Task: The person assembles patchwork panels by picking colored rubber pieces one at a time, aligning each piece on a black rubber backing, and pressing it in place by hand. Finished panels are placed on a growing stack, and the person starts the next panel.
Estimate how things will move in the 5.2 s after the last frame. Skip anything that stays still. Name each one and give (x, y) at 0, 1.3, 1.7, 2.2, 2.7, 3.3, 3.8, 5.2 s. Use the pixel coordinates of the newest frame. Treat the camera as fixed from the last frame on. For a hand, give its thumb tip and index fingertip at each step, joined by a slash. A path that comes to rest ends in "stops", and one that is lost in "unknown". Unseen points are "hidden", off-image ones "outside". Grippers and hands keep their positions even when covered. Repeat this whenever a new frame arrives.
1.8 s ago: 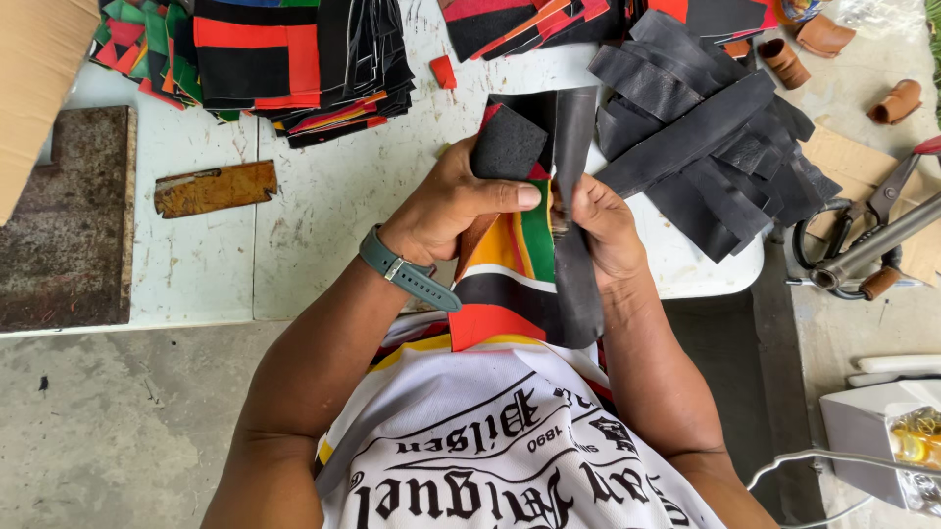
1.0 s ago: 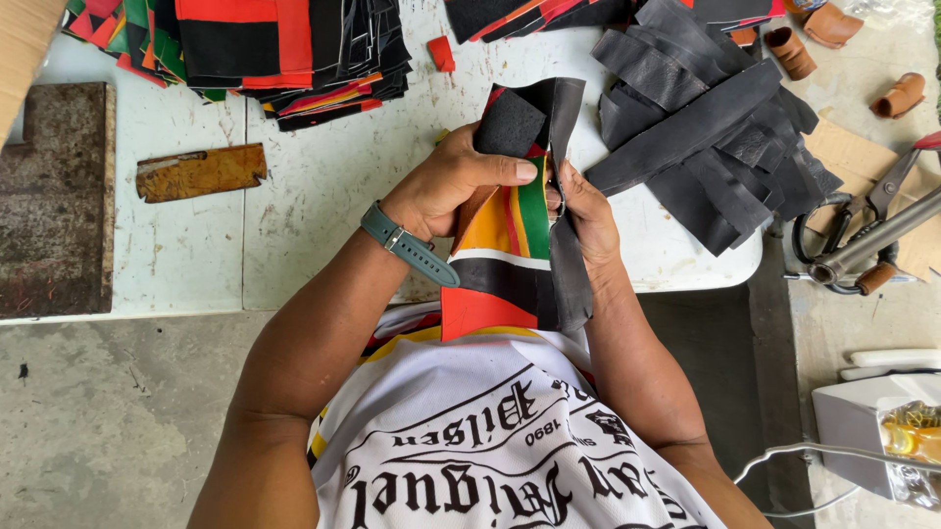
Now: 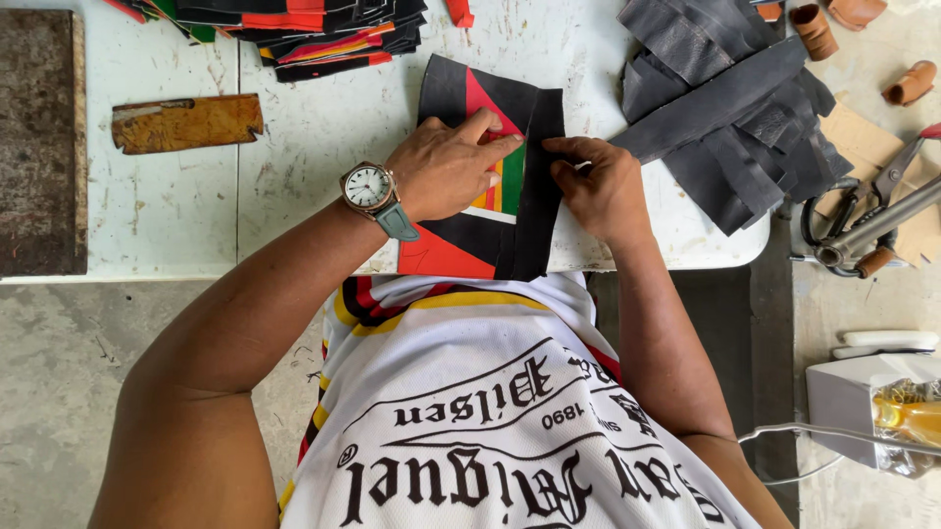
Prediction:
patchwork panel with pink triangle and black border: (485, 170) (522, 143) (522, 143) (522, 143) (522, 143) (522, 143) (484, 137) (512, 109)
left hand: (495, 182)/(516, 143) (468, 159)/(490, 118) (420, 149)/(441, 133) (513, 160)/(542, 156) (528, 164)/(539, 160) (511, 154)/(534, 140) (493, 123)/(506, 89) (500, 123)/(501, 84)
right hand: (560, 167)/(551, 143) (516, 212)/(495, 168) (467, 209)/(452, 150) (567, 210)/(559, 169) (559, 197)/(560, 152) (547, 195)/(548, 157) (556, 138)/(570, 96) (528, 116)/(536, 103)

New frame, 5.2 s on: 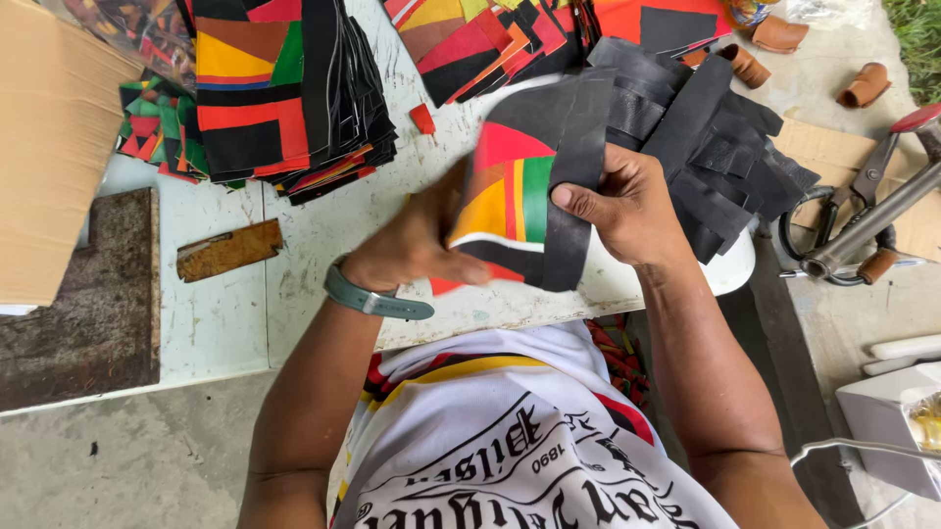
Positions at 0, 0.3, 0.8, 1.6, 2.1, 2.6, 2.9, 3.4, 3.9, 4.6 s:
patchwork panel with pink triangle and black border: (522, 188) (506, 184) (485, 217) (462, 221) (447, 228) (430, 200) (457, 194) (451, 176) (431, 173) (434, 178)
left hand: (506, 208)/(503, 162) (514, 180)/(508, 163) (487, 187)/(481, 141) (466, 190)/(452, 129) (454, 204)/(443, 172) (421, 218)/(429, 171) (454, 207)/(444, 195) (450, 231)/(431, 172) (418, 252)/(430, 175) (435, 239)/(406, 174)
right hand: (548, 190)/(555, 174) (546, 175)/(541, 162) (535, 186)/(535, 188) (496, 191)/(492, 187) (464, 206)/(460, 203) (482, 180)/(483, 182) (471, 213)/(473, 209) (488, 209)/(483, 193) (480, 216)/(475, 201) (466, 232)/(458, 221)

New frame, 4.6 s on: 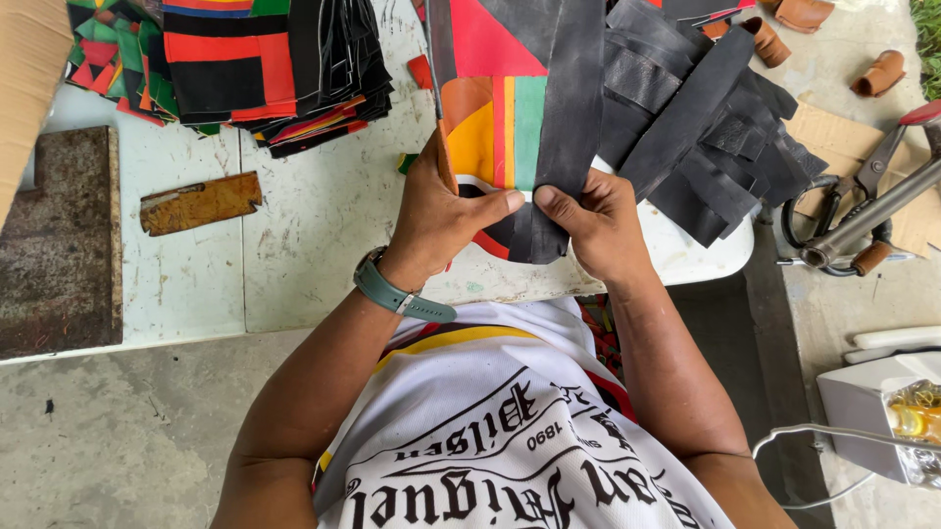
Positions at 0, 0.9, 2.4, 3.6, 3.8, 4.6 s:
patchwork panel with pink triangle and black border: (518, 125) (291, 102) (505, 149) (503, 201) stops
small yellowish rubber lump: (407, 163) hidden (622, 162) hidden hidden hidden
left hand: (516, 197)/(489, 117) (363, 166)/(346, 144) (468, 208)/(472, 164) (553, 197)/(542, 113) (551, 197)/(536, 126) (547, 202)/(536, 132)
right hand: (543, 193)/(532, 180) (542, 151)/(547, 122) (614, 172)/(618, 159) (527, 122)/(520, 93) (524, 123)/(517, 97) (539, 137)/(535, 111)

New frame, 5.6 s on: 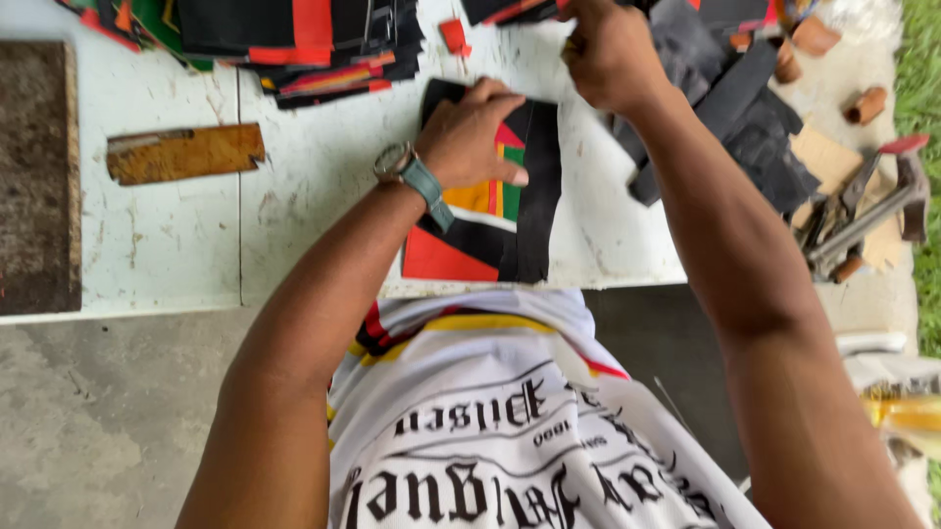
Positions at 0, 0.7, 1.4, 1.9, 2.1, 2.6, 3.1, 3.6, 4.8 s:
patchwork panel with pink triangle and black border: (484, 185) (476, 161) (483, 153) (491, 152) stops
small yellowish rubber lump: (570, 50) (572, 82) (561, 108) (530, 220) (529, 227) (550, 234) (571, 241) (543, 237) hidden
left hand: (543, 185)/(539, 78) (524, 148)/(517, 81) (523, 203)/(529, 168) (509, 245)/(522, 185) (512, 243)/(530, 173) (513, 242)/(531, 188) (505, 240)/(526, 191) (509, 234)/(523, 205) (515, 235)/(519, 202)
right hand: (563, 34)/(559, 1) (562, 86)/(573, 64) (542, 113)/(554, 93) (530, 212)/(535, 177) (529, 221)/(533, 194) (530, 213)/(528, 176) (575, 256)/(556, 216) (549, 240)/(538, 205) (536, 230)/(523, 203)

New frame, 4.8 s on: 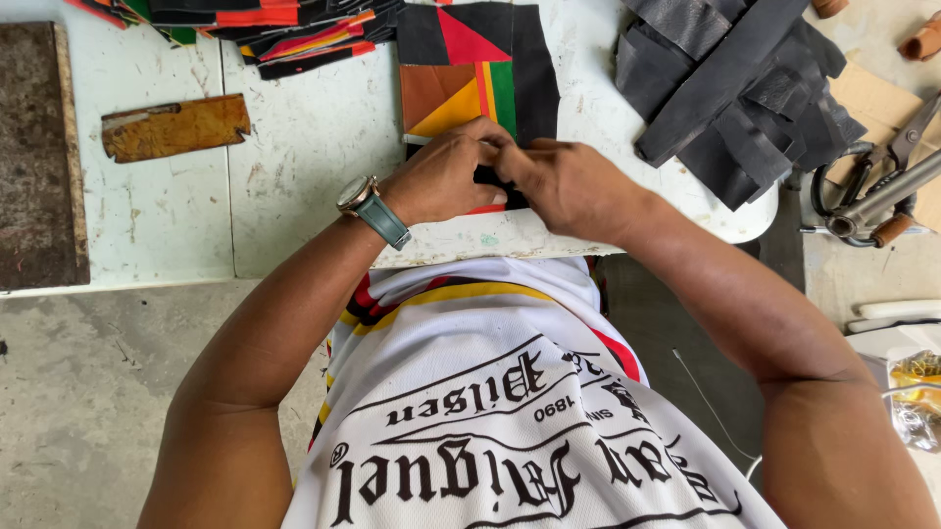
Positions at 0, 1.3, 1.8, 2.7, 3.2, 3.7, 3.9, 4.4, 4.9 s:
patchwork panel with pink triangle and black border: (479, 109) (479, 109) (479, 109) (464, 110) outside outside stops
small yellowish rubber lump: hidden (499, 134) (505, 132) (540, 131) (426, 60) (415, 41) (411, 33) (400, 12) (400, 12)
left hand: (505, 200)/(510, 165) (473, 180)/(477, 127) (482, 175)/(485, 126) (434, 130)/(405, 83) outside outside outside unknown
right hand: (523, 194)/(508, 164) (502, 133)/(494, 92) (506, 126)/(504, 93) (543, 145)/(531, 119) (417, 67)/outside (447, 38)/outside (430, 18)/outside (453, 0)/outside (672, 65)/(725, 51)

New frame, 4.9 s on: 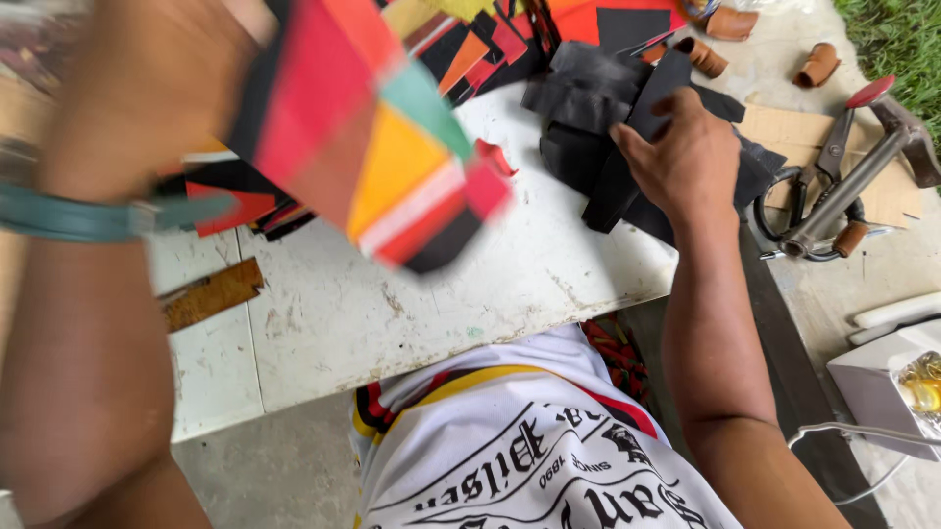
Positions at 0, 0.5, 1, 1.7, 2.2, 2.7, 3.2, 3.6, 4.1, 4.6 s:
patchwork panel with red bands and green triangle: hidden (416, 254) (416, 254) (416, 254) (421, 270) (415, 289) (411, 295) (415, 293) (423, 291) (426, 294)
long black rubber strip: (635, 141) (634, 118) (635, 108) (288, 19) (565, 223) (558, 235) (508, 253) (499, 256) stops
right hand: (608, 135)/(650, 112) (619, 173)/(646, 147) (627, 179)/(625, 137) (603, 182)/(624, 104) (560, 184)/(534, 182) (539, 182)/(536, 172) (493, 188)/(493, 189) (485, 191)/(489, 199) (474, 191)/(481, 205) (486, 187)/(484, 199)

